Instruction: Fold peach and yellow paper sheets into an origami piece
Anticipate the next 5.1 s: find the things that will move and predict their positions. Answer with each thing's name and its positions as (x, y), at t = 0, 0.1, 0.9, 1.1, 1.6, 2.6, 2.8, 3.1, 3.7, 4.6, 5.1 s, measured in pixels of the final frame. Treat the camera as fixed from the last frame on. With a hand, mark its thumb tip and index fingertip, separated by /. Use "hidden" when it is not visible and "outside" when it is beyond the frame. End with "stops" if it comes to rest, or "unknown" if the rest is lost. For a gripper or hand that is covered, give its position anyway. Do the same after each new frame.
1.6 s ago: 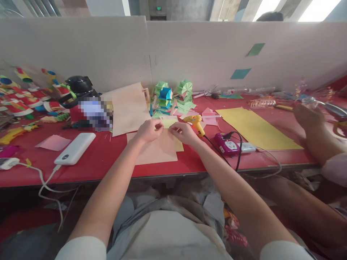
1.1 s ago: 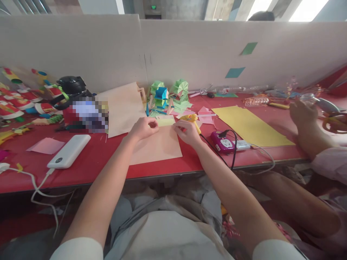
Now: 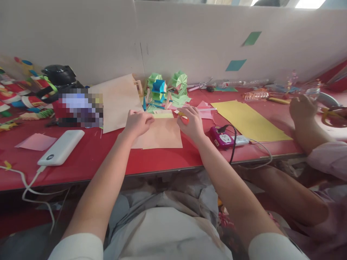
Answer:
peach paper sheet: (158, 134) (159, 135) (152, 135) (154, 135) (157, 140) (157, 137) (156, 137) (157, 138) (155, 140) (146, 118) (157, 126)
left hand: (153, 120)/(154, 123) (154, 121)/(154, 124) (145, 119)/(146, 123) (148, 120)/(148, 124) (161, 122)/(162, 122) (129, 120)/(129, 122) (139, 114)/(143, 115) (154, 121)/(154, 124) (151, 122)/(154, 126) (129, 109)/(130, 113) (144, 117)/(144, 119)
right hand: (179, 117)/(175, 112) (171, 120)/(166, 115) (175, 124)/(175, 126) (172, 122)/(171, 118) (170, 124)/(167, 126) (175, 121)/(171, 122) (173, 122)/(170, 123) (171, 123)/(169, 121) (166, 125)/(164, 127) (167, 122)/(167, 125) (173, 117)/(173, 125)

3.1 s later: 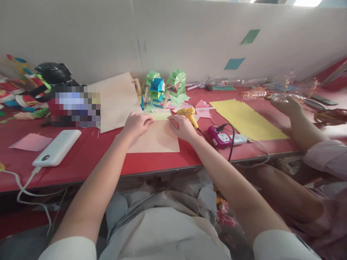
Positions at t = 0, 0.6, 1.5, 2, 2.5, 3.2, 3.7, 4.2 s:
peach paper sheet: (155, 137) (154, 140) (144, 117) (156, 126) (163, 122) (165, 125) (173, 134) (156, 138)
left hand: (152, 121)/(152, 124) (149, 122)/(152, 125) (127, 108)/(128, 113) (142, 117)/(142, 118) (149, 132)/(150, 122) (155, 123)/(154, 119) (156, 127)/(161, 123) (143, 121)/(146, 118)
right hand: (170, 122)/(167, 121) (164, 125)/(163, 126) (166, 122)/(165, 125) (171, 116)/(172, 124) (182, 108)/(171, 112) (176, 111)/(169, 118) (174, 113)/(171, 122) (171, 115)/(168, 123)

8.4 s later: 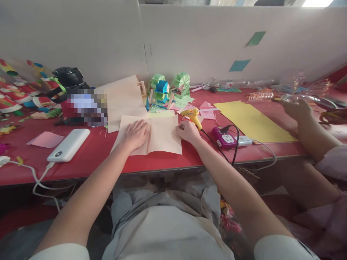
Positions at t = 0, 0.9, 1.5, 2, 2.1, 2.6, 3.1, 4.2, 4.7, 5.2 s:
right hand: (178, 129)/(179, 131) (178, 127)/(180, 131) (178, 129)/(180, 131) (174, 125)/(179, 129) (174, 126)/(178, 128) (175, 123)/(178, 127) (176, 128)/(178, 131) stops

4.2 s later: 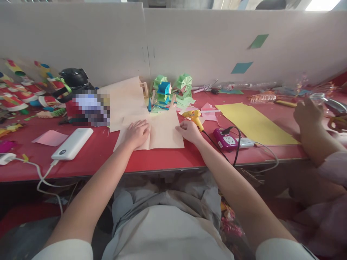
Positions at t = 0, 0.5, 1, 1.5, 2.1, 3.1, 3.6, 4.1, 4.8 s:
peach paper sheet: (151, 131) (152, 130) (153, 130) (152, 130) (152, 127) (152, 127) (153, 127) (155, 127) (164, 125)
right hand: (176, 128)/(180, 130) (177, 128)/(180, 130) (179, 129)/(181, 131) (173, 126)/(181, 130) (176, 120)/(177, 127) (180, 129)/(181, 132) (176, 127)/(180, 131) (177, 129)/(180, 130) (175, 131)/(178, 126)

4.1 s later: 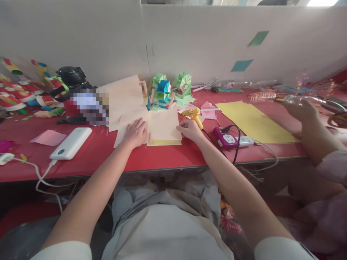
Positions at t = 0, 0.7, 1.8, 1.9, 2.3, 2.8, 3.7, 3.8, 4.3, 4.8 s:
peach paper sheet: (154, 126) (163, 124) (164, 124) (164, 124) (164, 124) (165, 124) (166, 124) (166, 124) (165, 125) (165, 127)
peach paper half sheet: hidden (131, 122) (130, 123) (130, 123) (130, 123) (131, 124) (148, 132) (151, 133) (148, 134) (152, 136)
right hand: (176, 128)/(180, 129) (174, 130)/(178, 125) (176, 130)/(179, 125) (176, 130)/(179, 125) (177, 130)/(179, 125) (176, 128)/(179, 124) (175, 130)/(175, 123) (175, 130)/(175, 122) (178, 121)/(177, 120) (180, 120)/(180, 119)

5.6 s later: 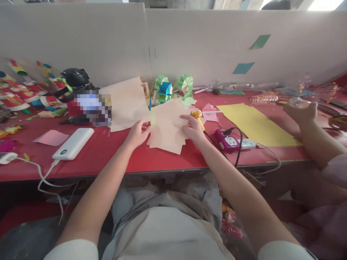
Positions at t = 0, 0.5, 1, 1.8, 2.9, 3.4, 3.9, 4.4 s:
peach paper sheet: (168, 126) (167, 118) (164, 108) (163, 109) (163, 106) (170, 105) (166, 122) (165, 126)
pale yellow paper sheets: (153, 118) (145, 105) (186, 95) (161, 81) (162, 84) hidden hidden hidden
peach paper half sheet: (167, 131) (166, 121) (162, 108) hidden hidden hidden hidden hidden
left hand: (151, 127)/(150, 123) (158, 125)/(156, 119) (152, 117)/(151, 115) (148, 104)/(146, 106) (152, 108)/(151, 109) (149, 111)/(152, 114) (145, 123)/(143, 118) (133, 117)/(134, 108)
right hand: (184, 129)/(180, 117) (181, 122)/(190, 104) (180, 115)/(182, 119) (178, 106)/(177, 102) (173, 117)/(174, 117) (180, 117)/(181, 119) (178, 127)/(177, 121) (176, 128)/(176, 120)

